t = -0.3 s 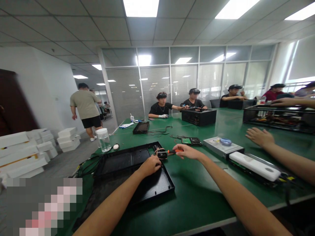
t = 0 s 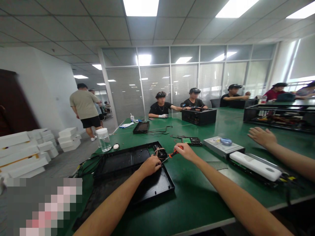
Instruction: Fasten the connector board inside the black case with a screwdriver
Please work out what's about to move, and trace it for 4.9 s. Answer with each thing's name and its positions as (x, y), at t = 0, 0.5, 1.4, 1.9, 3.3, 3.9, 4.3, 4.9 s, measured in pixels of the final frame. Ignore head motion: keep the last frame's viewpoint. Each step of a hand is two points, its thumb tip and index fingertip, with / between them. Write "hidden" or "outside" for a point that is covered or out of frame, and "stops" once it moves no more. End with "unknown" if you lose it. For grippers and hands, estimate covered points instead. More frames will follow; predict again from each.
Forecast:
orange-handled screwdriver: (171, 155) (170, 156) (164, 151) (162, 153) (167, 178) (185, 204) (181, 176) (177, 150)
black case panel with connector board: (134, 189) (134, 189) (134, 189) (134, 189) (134, 189) (139, 197) (140, 151) (137, 157)
black case panel with ribbon cables: (129, 159) (129, 159) (129, 159) (129, 159) (129, 159) (129, 160) (130, 172) (132, 189)
left hand: (161, 167)/(161, 167) (161, 167)/(161, 167) (161, 167)/(160, 167) (161, 166)/(160, 167) (150, 155)/(149, 145) (142, 166)/(142, 163) (139, 191)/(138, 189) (146, 178)/(144, 173)
right hand: (175, 147)/(175, 152) (173, 150)/(173, 154) (163, 145)/(164, 145) (159, 146)/(163, 145) (168, 182)/(169, 180) (187, 198)/(185, 199) (166, 167)/(162, 162) (175, 154)/(176, 156)

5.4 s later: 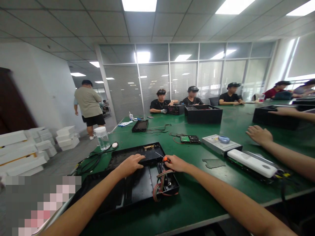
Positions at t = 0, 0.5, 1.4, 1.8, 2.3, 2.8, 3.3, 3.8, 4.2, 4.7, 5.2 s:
orange-handled screwdriver: (165, 159) (164, 157) (172, 151) (168, 152) (169, 153) (170, 152) (167, 155) (158, 152) (158, 151) (159, 151) (170, 145)
left hand: (139, 167)/(143, 167) (150, 162)/(151, 162) (158, 164)/(160, 161) (158, 165)/(160, 165) (158, 165)/(160, 164) (158, 164)/(160, 165) (158, 164)/(161, 165) (160, 164)/(161, 165) (159, 164)/(161, 165) (158, 165)/(159, 166) (156, 162)/(157, 162)
right hand: (167, 165)/(164, 164) (164, 161)/(165, 161) (168, 155)/(170, 153) (171, 158)/(171, 153) (174, 147)/(175, 150) (174, 146)/(175, 150) (170, 148)/(171, 151) (152, 147)/(156, 144) (151, 144)/(156, 143) (152, 143)/(159, 143) (178, 144)/(177, 148)

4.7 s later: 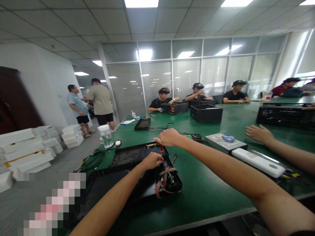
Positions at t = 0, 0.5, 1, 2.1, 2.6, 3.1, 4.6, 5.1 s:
orange-handled screwdriver: (162, 149) (173, 143) (168, 154) hidden (181, 148) (174, 151) (173, 151) (175, 149)
black case panel with connector board: (138, 154) (138, 154) (138, 154) (139, 155) (137, 182) (136, 187) stops
left hand: (161, 162)/(163, 163) (159, 159)/(160, 160) (146, 167)/(145, 168) (140, 173)/(141, 171) (136, 207)/(136, 202) (168, 176)/(168, 177) (164, 164)/(163, 164) (162, 164)/(163, 163)
right hand: (155, 140)/(162, 141) (181, 142)/(180, 146) (166, 164)/(169, 163) (167, 162)/(164, 159) (183, 150)/(179, 148) (176, 154)/(174, 153) (174, 153)/(174, 154) (179, 140)/(179, 143)

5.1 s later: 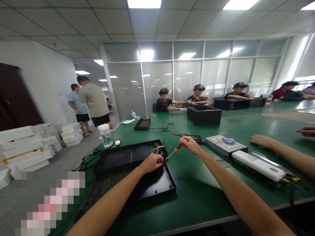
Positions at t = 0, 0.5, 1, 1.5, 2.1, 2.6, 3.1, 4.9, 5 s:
orange-handled screwdriver: (176, 149) (172, 153) (172, 153) (166, 152) (164, 151) (167, 152) (181, 135) hidden (185, 148)
black case panel with ribbon cables: (129, 157) (129, 157) (129, 157) (129, 157) (129, 157) (129, 157) (129, 157) (134, 183) (132, 186)
left hand: (162, 165)/(163, 163) (162, 165)/(164, 162) (163, 165)/(164, 163) (163, 165)/(165, 162) (163, 165)/(165, 163) (162, 165)/(165, 161) (165, 173)/(166, 173) (142, 207)/(142, 203) (143, 199)/(142, 195)
right hand: (180, 140)/(180, 144) (176, 145)/(177, 148) (175, 146)/(176, 148) (161, 144)/(167, 144) (160, 144)/(164, 142) (165, 142)/(173, 146) (187, 138)/(185, 141) unknown

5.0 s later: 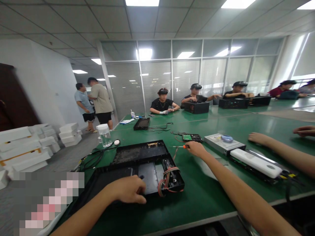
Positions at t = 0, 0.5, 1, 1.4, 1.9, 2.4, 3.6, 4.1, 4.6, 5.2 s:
orange-handled screwdriver: (185, 147) (173, 154) (179, 156) (170, 155) (173, 151) (172, 152) (169, 155) (163, 150) (165, 152) (183, 134)
left hand: (145, 199)/(144, 194) (141, 165)/(143, 161) (148, 163)/(149, 164) (158, 160)/(160, 158) (162, 162)/(164, 163) (162, 164)/(163, 165) (162, 164)/(164, 166) (163, 163)/(165, 164) (163, 162)/(165, 163) (157, 162)/(157, 163)
right hand: (187, 148)/(187, 148) (171, 157)/(175, 160) (176, 158)/(183, 160) (168, 160)/(172, 165) (170, 154)/(173, 161) (177, 156)/(176, 152) (170, 145)/(175, 148) (158, 143)/(164, 141) (161, 143)/(166, 143) (186, 137)/(185, 140)

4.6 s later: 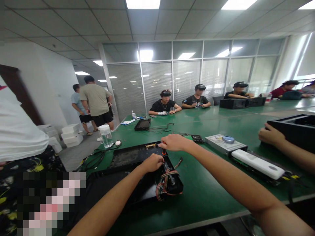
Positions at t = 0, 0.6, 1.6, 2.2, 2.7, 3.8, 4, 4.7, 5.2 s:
orange-handled screwdriver: (163, 153) (182, 135) (190, 206) (180, 169) (175, 152) (175, 151) (174, 150) (174, 143) (172, 152)
black case panel with connector board: (137, 155) (137, 155) (139, 153) (136, 173) (135, 182) stops
black case panel with ribbon cables: (133, 186) (133, 186) (139, 189) (131, 151) (130, 155) stops
left hand: (162, 163)/(163, 164) (155, 163)/(155, 164) (143, 162)/(143, 161) (139, 194)/(138, 193) (148, 185)/(147, 182) (162, 162)/(163, 164) (162, 162)/(162, 164) (162, 162)/(163, 164) (163, 162)/(164, 160)
right hand: (159, 144)/(165, 144) (185, 138)/(184, 141) (196, 203)/(191, 203) (167, 160)/(161, 155) (174, 154)/(176, 158) (172, 153)/(175, 158) (172, 153)/(175, 156) (182, 147)/(180, 146) (176, 145)/(176, 148)

